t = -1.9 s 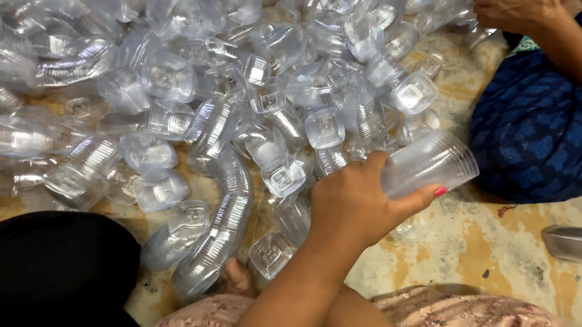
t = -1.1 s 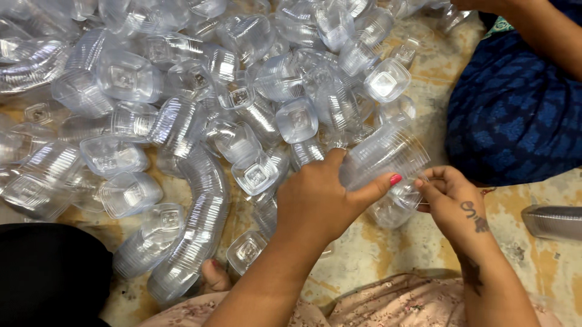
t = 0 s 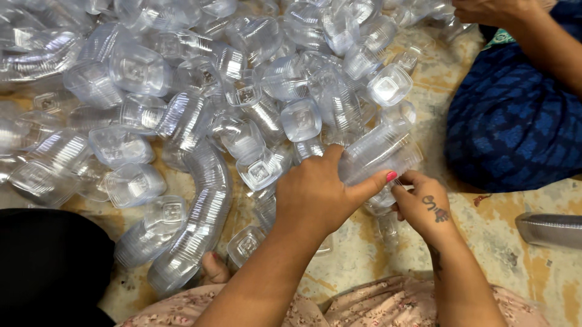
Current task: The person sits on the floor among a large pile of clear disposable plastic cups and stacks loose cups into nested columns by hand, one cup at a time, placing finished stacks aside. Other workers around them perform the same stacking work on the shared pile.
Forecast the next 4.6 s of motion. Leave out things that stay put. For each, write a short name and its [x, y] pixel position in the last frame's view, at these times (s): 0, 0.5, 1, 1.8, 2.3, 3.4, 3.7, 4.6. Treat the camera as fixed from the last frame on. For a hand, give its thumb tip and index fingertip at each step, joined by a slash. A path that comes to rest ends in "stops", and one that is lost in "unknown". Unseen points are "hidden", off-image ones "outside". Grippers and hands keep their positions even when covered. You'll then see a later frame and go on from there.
long stack of clear plastic cups: [377, 156] [379, 156] [379, 158] [380, 151] [379, 153] [382, 159] [381, 160] [368, 122]
short stack of clear plastic cups: [383, 198] hidden hidden [389, 201] [391, 226] [400, 229] stops
left hand: [391, 178]/[337, 158] [390, 180]/[338, 158] [391, 180]/[337, 155] [393, 175]/[338, 157] [395, 178]/[339, 157] [395, 180]/[341, 164] [395, 182]/[343, 164] [388, 146]/[330, 131]
right hand: [392, 186]/[393, 184] [363, 202]/[374, 176] [359, 196]/[377, 171] [388, 208]/[420, 186] [385, 247]/[409, 224] [417, 254]/[420, 243] [396, 232]/[411, 201] [362, 228]/[365, 212]

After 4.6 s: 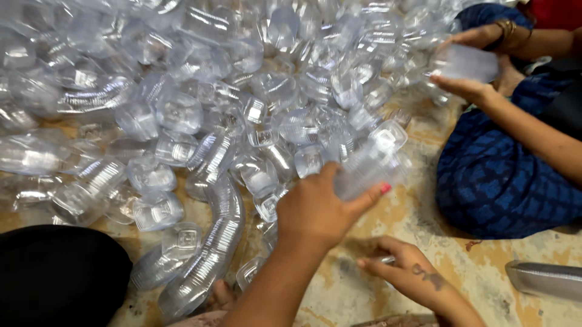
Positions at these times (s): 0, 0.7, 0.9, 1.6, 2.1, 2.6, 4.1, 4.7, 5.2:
long stack of clear plastic cups: [368, 171] [331, 119] [335, 122] [354, 135] [355, 136] [376, 163] [408, 255] [416, 249] [426, 251]
short stack of clear plastic cups: [387, 265] [387, 265] [387, 265] [395, 270] [405, 278] [405, 278] hidden hidden hidden
few nested clear plastic cups: hidden [382, 149] [423, 199] hidden hidden hidden hidden hidden hidden
single clear plastic cup: hidden [320, 317] [320, 317] [320, 317] outside hidden hidden hidden hidden
left hand: [385, 192]/[336, 175] [347, 134]/[299, 129] [351, 138]/[303, 133] [370, 156]/[319, 145] [371, 163]/[319, 147] [392, 186]/[339, 166] [412, 277]/[366, 246] [404, 284]/[368, 234] [413, 288]/[376, 232]
right hand: [361, 264]/[363, 250] [388, 154]/[400, 135] [436, 194]/[421, 184] [377, 277]/[409, 227] outside/[356, 304] outside/[566, 297] [438, 222]/[425, 221] [465, 237]/[436, 226] [478, 245]/[456, 233]

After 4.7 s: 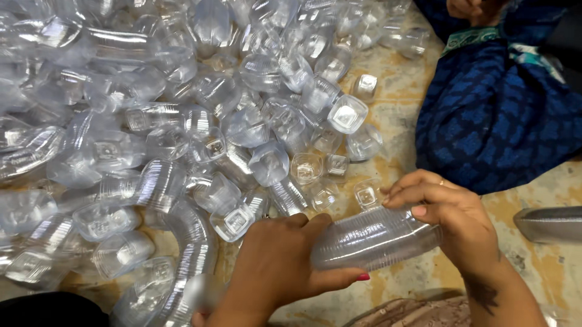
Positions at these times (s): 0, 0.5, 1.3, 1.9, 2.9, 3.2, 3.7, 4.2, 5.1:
long stack of clear plastic cups: [375, 238] [381, 240] [342, 175] [281, 233] [276, 239] [261, 239] stops
left hand: [361, 281]/[325, 230] [368, 286]/[328, 230] [309, 218]/[317, 175] [281, 233]/[261, 208] [252, 221]/[255, 207] [233, 194]/[235, 197] [231, 189]/[232, 196] [227, 188]/[231, 193] [230, 184]/[231, 192]
right hand: [425, 213]/[395, 206] [437, 222]/[414, 212] [326, 295]/[321, 214] [323, 236]/[314, 204] [344, 230]/[338, 213] [327, 233]/[323, 217] [329, 230]/[323, 217] [327, 231]/[318, 211] [326, 230]/[318, 211]

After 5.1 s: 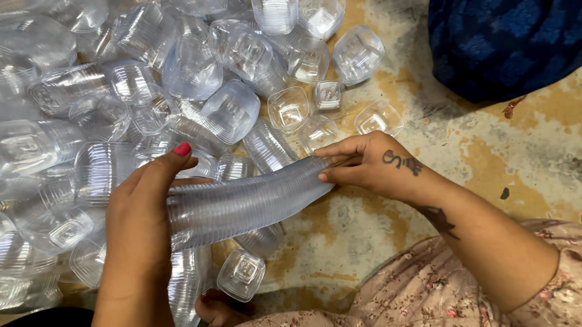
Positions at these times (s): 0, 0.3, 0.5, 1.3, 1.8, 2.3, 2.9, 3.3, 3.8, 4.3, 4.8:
right hand: [328, 177]/[315, 156] [326, 177]/[315, 156] [326, 177]/[316, 155] [321, 179]/[319, 156] [319, 181]/[318, 157] [323, 177]/[318, 157] [334, 167]/[322, 154] [332, 169]/[322, 155] [329, 171]/[320, 155] [325, 177]/[320, 157] [328, 179]/[321, 173]

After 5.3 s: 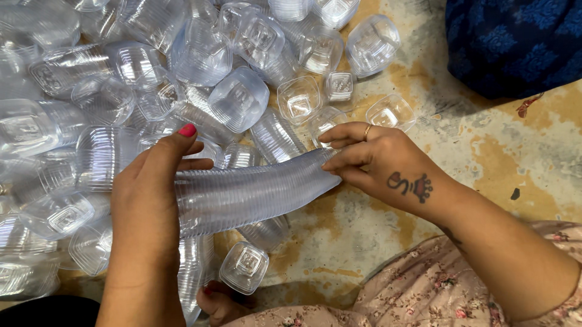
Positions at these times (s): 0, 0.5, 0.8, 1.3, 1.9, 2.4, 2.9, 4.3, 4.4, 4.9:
left hand: [179, 135]/[197, 147] [179, 132]/[199, 143] [176, 134]/[197, 139] [181, 133]/[199, 144] [181, 131]/[199, 144] [181, 132]/[199, 142] [179, 133]/[198, 144] [178, 131]/[190, 134] stops
right hand: [337, 176]/[326, 167] [334, 176]/[324, 168] [330, 177]/[326, 169] [326, 181]/[329, 171] [325, 182]/[329, 174] [320, 182]/[325, 175] [319, 179]/[324, 175] [314, 182]/[310, 175] stops

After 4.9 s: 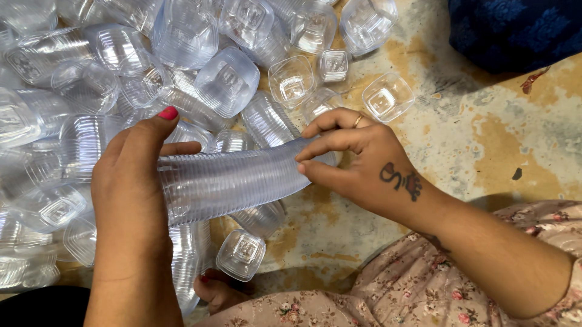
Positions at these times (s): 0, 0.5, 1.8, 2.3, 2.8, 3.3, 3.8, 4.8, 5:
left hand: [160, 118]/[175, 120] [162, 119]/[177, 120] [166, 122]/[187, 127] [172, 120]/[188, 128] [170, 118]/[188, 120] [173, 118]/[187, 123] [177, 113]/[189, 126] [188, 112]/[199, 130] [189, 115]/[203, 129]

